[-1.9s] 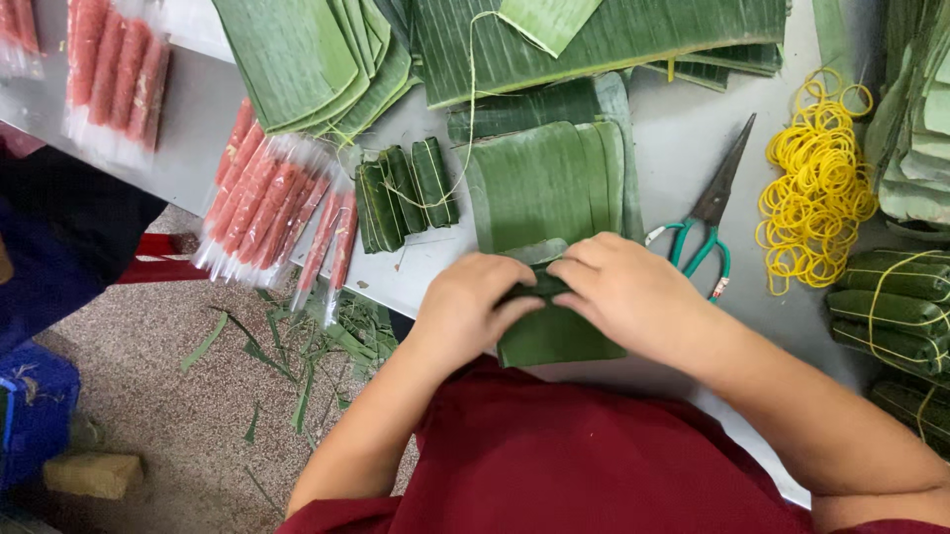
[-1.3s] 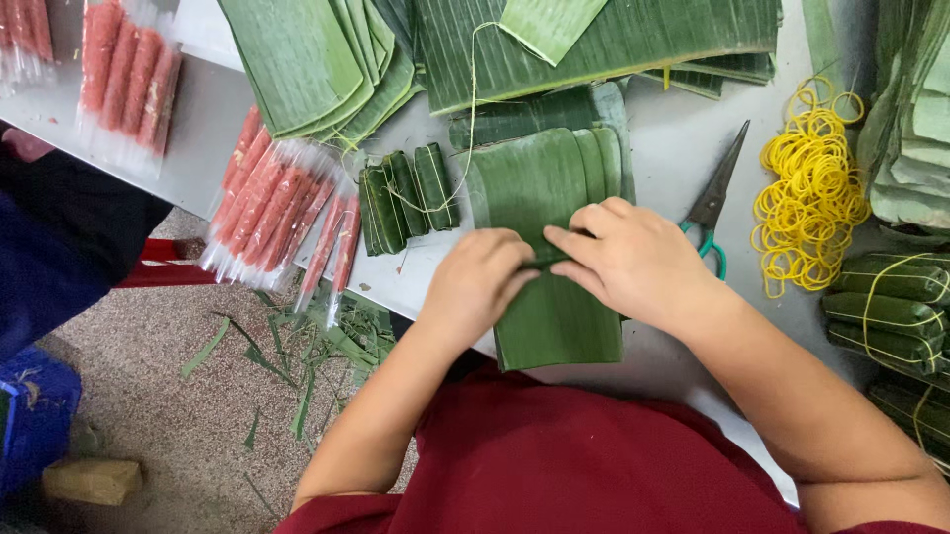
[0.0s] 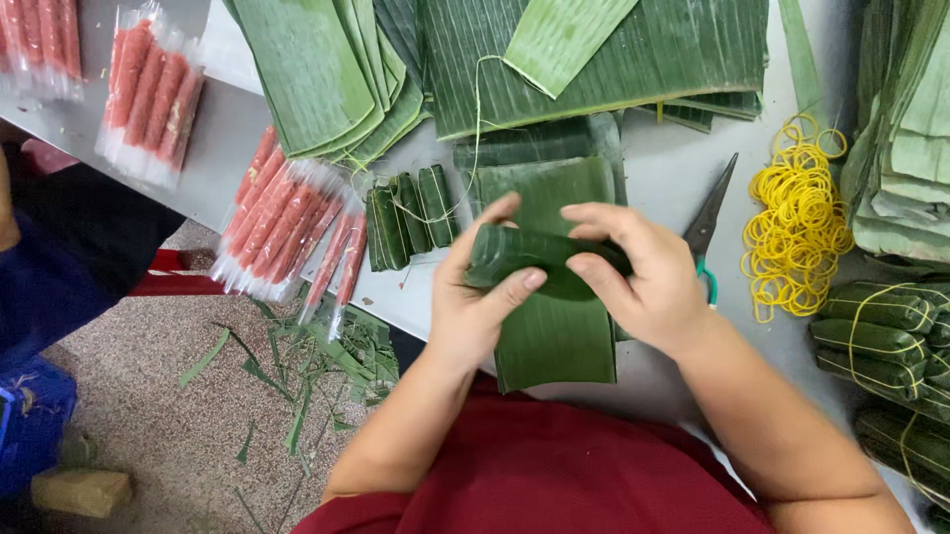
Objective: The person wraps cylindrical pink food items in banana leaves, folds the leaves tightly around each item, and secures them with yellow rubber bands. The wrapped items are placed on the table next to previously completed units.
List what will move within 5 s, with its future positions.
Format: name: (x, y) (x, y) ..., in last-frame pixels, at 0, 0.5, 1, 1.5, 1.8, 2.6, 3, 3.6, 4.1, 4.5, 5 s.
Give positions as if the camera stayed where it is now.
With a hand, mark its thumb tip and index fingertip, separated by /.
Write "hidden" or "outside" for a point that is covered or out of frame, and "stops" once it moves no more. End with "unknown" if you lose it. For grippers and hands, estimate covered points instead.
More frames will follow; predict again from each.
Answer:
banana leaf roll: (546, 258) (540, 303) (584, 329) (564, 352) (578, 351) (609, 349) (622, 369) (568, 351) (517, 323) (514, 325) (575, 344)
yellow rubber band: hidden hidden hidden hidden hidden hidden hidden hidden (569, 319) (569, 293) (581, 279)
left hand: (541, 275)/(512, 210) (546, 321)/(544, 271) (565, 403)/(561, 273) (565, 381)/(562, 287) (560, 369)/(596, 323) (571, 385)/(609, 312) (600, 411)/(602, 307) (571, 406)/(541, 286) (489, 373)/(541, 261) (496, 379)/(526, 259) (554, 392)/(538, 274)
right hand: (572, 259)/(572, 213) (561, 370)/(555, 293) (580, 394)/(587, 300) (561, 396)/(549, 332) (568, 377)/(557, 359) (621, 326)/(593, 314) (621, 320)/(601, 307) (783, 153)/(792, 149) (582, 297)/(575, 303) (582, 284)/(570, 287) (606, 281)/(593, 293)

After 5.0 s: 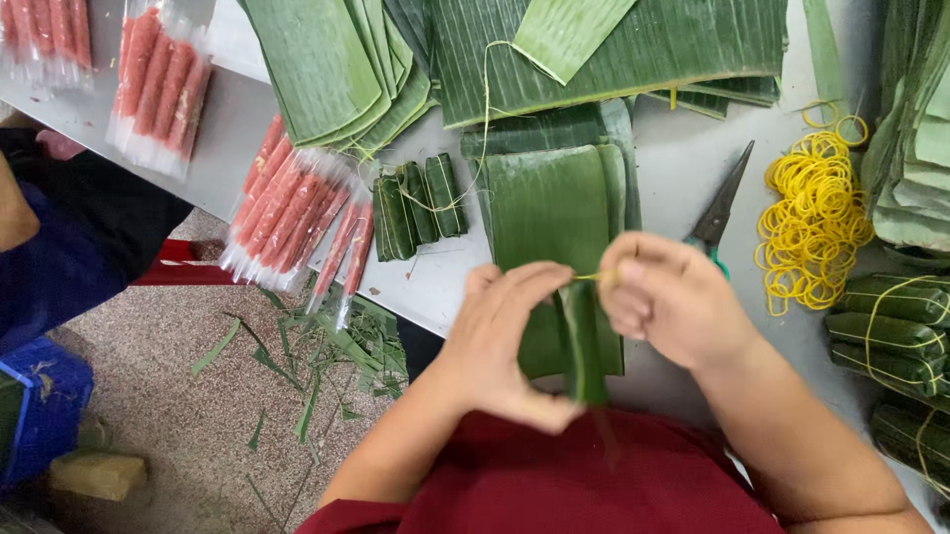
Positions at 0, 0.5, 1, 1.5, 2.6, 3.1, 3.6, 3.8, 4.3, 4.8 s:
banana leaf roll: (582, 341) (538, 293) (524, 334) (544, 304) (424, 202) stops
yellow rubber band: (588, 276) (522, 287) (530, 355) (568, 307) hidden hidden hidden hidden hidden hidden
banana leaf strip: (568, 34) (568, 34) (568, 34) (568, 34) (619, 10) (421, 170) (162, 324) (153, 449) (480, 267) (403, 255)
left hand: (561, 390)/(544, 270) (530, 343)/(553, 247) (576, 348)/(473, 308) (590, 363)/(530, 245) (445, 256)/(411, 205) (399, 200)/(418, 169) (113, 367)/(112, 296) (146, 450)/(129, 390) (477, 329)/(498, 313) (378, 248)/(400, 220)
right hand: (614, 278)/(600, 290) (551, 358)/(561, 349) (609, 300)/(575, 243) (570, 367)/(549, 302) (517, 53)/(525, 42) (526, 384)/(498, 379) unknown

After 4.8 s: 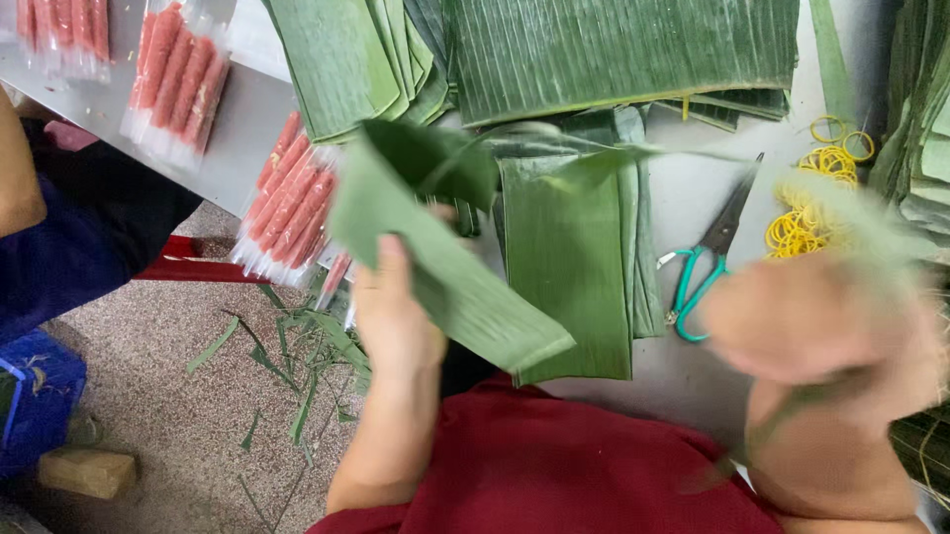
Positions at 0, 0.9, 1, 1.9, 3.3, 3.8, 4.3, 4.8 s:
banana leaf strip: (423, 245) (708, 225) (574, 381) (395, 257) (563, 257) stops
pink meat stick in plastic: (335, 276) (335, 276) (335, 276) hidden (372, 232) (531, 321) (574, 328) (566, 312)
left hand: (393, 241)/(415, 215) (548, 299)/(574, 289) (499, 268)/(551, 271) (337, 239)/(366, 217) (383, 252)/(355, 223) (498, 311)/(517, 303) (527, 329)/(526, 330) (559, 360)/(549, 314)
right hand: (821, 335)/(769, 352) (682, 262)/(679, 203) (609, 422)/(543, 360) (921, 181)/(872, 149) (576, 343)/(539, 313) (583, 324)/(577, 323) (614, 327)/(620, 338) (599, 363)/(587, 312)

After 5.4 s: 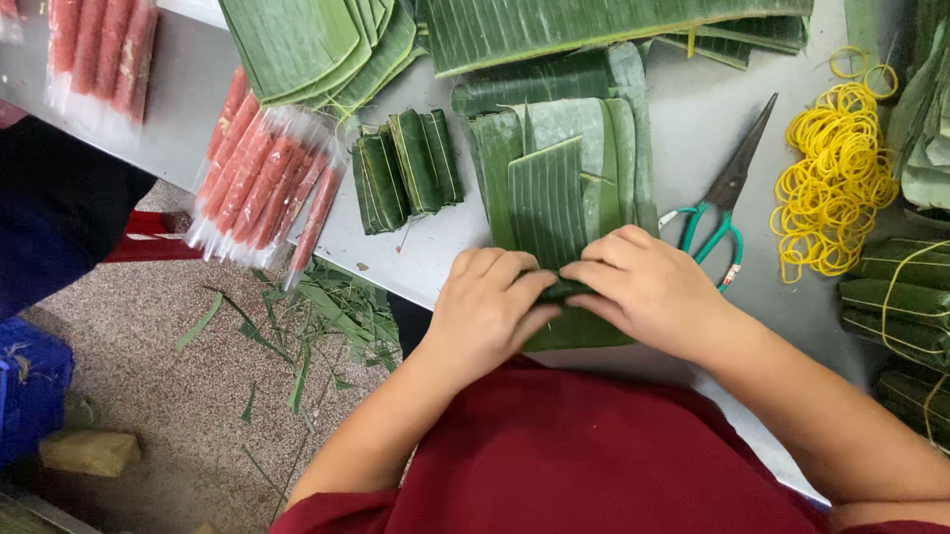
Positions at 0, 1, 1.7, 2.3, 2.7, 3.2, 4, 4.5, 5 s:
banana leaf strip: (546, 211) (541, 171) hidden hidden hidden hidden hidden hidden hidden
pale banana leaf piece: (570, 126) (564, 119) (561, 202) (554, 224) (558, 223) hidden hidden hidden hidden
banana leaf wrapper: (499, 215) (499, 215) (499, 215) (558, 264) (558, 261) (561, 239) (523, 161) (513, 194) (547, 268)
left hand: (549, 311)/(546, 278) (531, 225)/(524, 203) (553, 349)/(554, 316) (541, 248)/(538, 229) (552, 280)/(549, 249) (543, 256)/(534, 228) (523, 189)/(509, 136) (537, 219)/(493, 147) (552, 269)/(541, 203)
right hand: (579, 304)/(569, 273) (562, 220)/(553, 183) (567, 267)/(552, 229) (574, 269)/(580, 226) (573, 278)/(569, 245) (571, 251)/(558, 213) (554, 192)/(537, 141) (560, 220)/(553, 148) (562, 327)/(539, 251)

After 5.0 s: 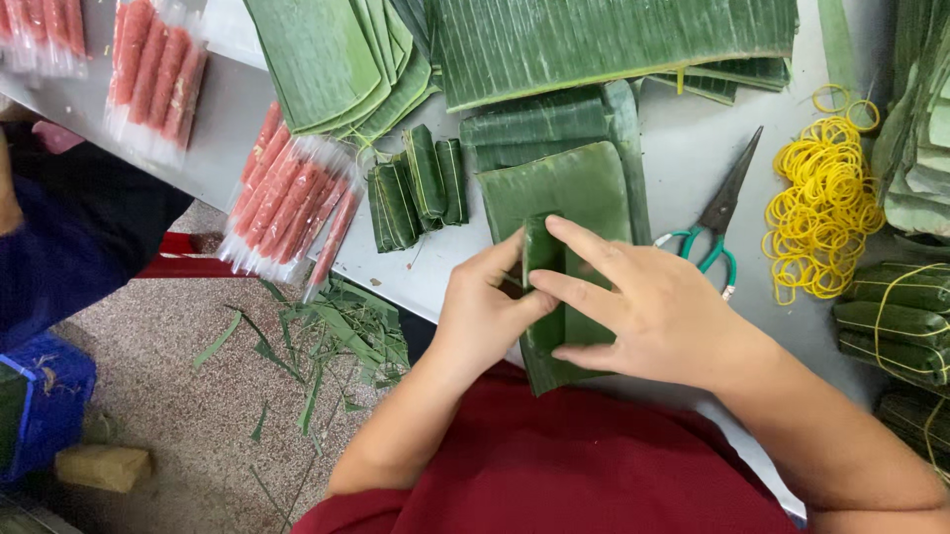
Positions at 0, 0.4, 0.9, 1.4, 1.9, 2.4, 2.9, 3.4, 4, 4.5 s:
banana leaf wrapper: (543, 289) (574, 313) (584, 319) (598, 320) (610, 321) (629, 346) (579, 314) (550, 288) (600, 339) (553, 285)
yellow rubber band: hidden hidden hidden hidden hidden hidden hidden (590, 263) (609, 272) (536, 277)
left hand: (555, 294)/(544, 232) (552, 382)/(544, 231) (575, 343)/(575, 253) (550, 343)/(611, 338) (588, 373)/(601, 271) (624, 372)/(601, 281) (601, 362)/(538, 261) (537, 347)/(554, 230) (585, 398)/(568, 272) (529, 324)/(571, 231)
right hand: (564, 348)/(541, 276) (595, 365)/(579, 261) (574, 361)/(568, 298) (561, 355)/(565, 328) (610, 289)/(597, 270) (620, 297)/(602, 281) (816, 110)/(824, 109) (607, 272)/(606, 266) (646, 300)/(622, 302) (568, 354)/(576, 329)

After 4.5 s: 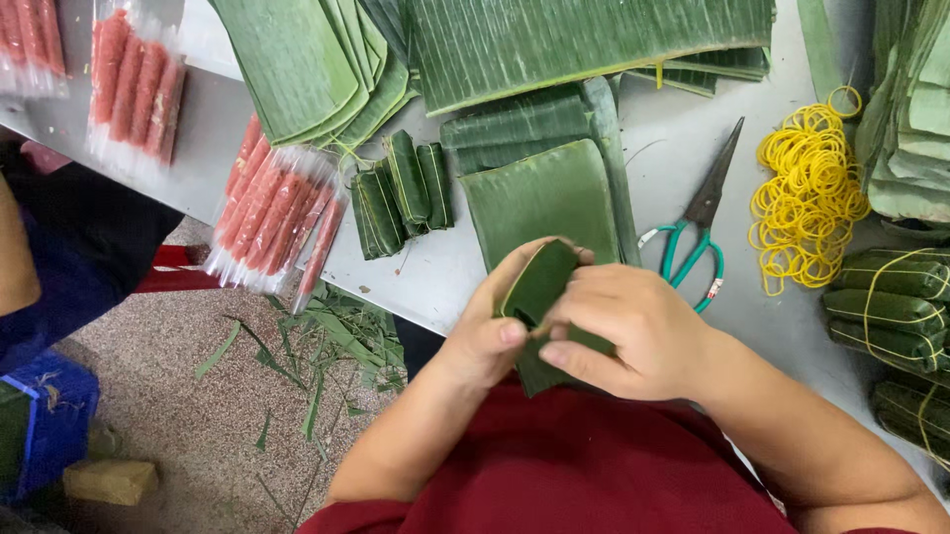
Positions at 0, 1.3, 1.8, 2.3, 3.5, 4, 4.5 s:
banana leaf wrapper: (536, 285) (539, 370) (388, 208) (394, 194) stops
yellow rubber band: (520, 277) (553, 389) hidden hidden hidden hidden hidden
stack of banana leaves: (908, 111) (908, 111) (908, 111) outside outside hidden (712, 249)
left hand: (512, 326)/(555, 230) (528, 449)/(552, 305) (412, 254)/(379, 192) (426, 251)/(403, 203) outside outside (382, 88)/(510, 44)
right hand: (554, 353)/(562, 328) (592, 318)/(560, 318) (901, 8)/outside (897, 61)/outside (752, 115)/(765, 98) outside/(928, 144) unknown

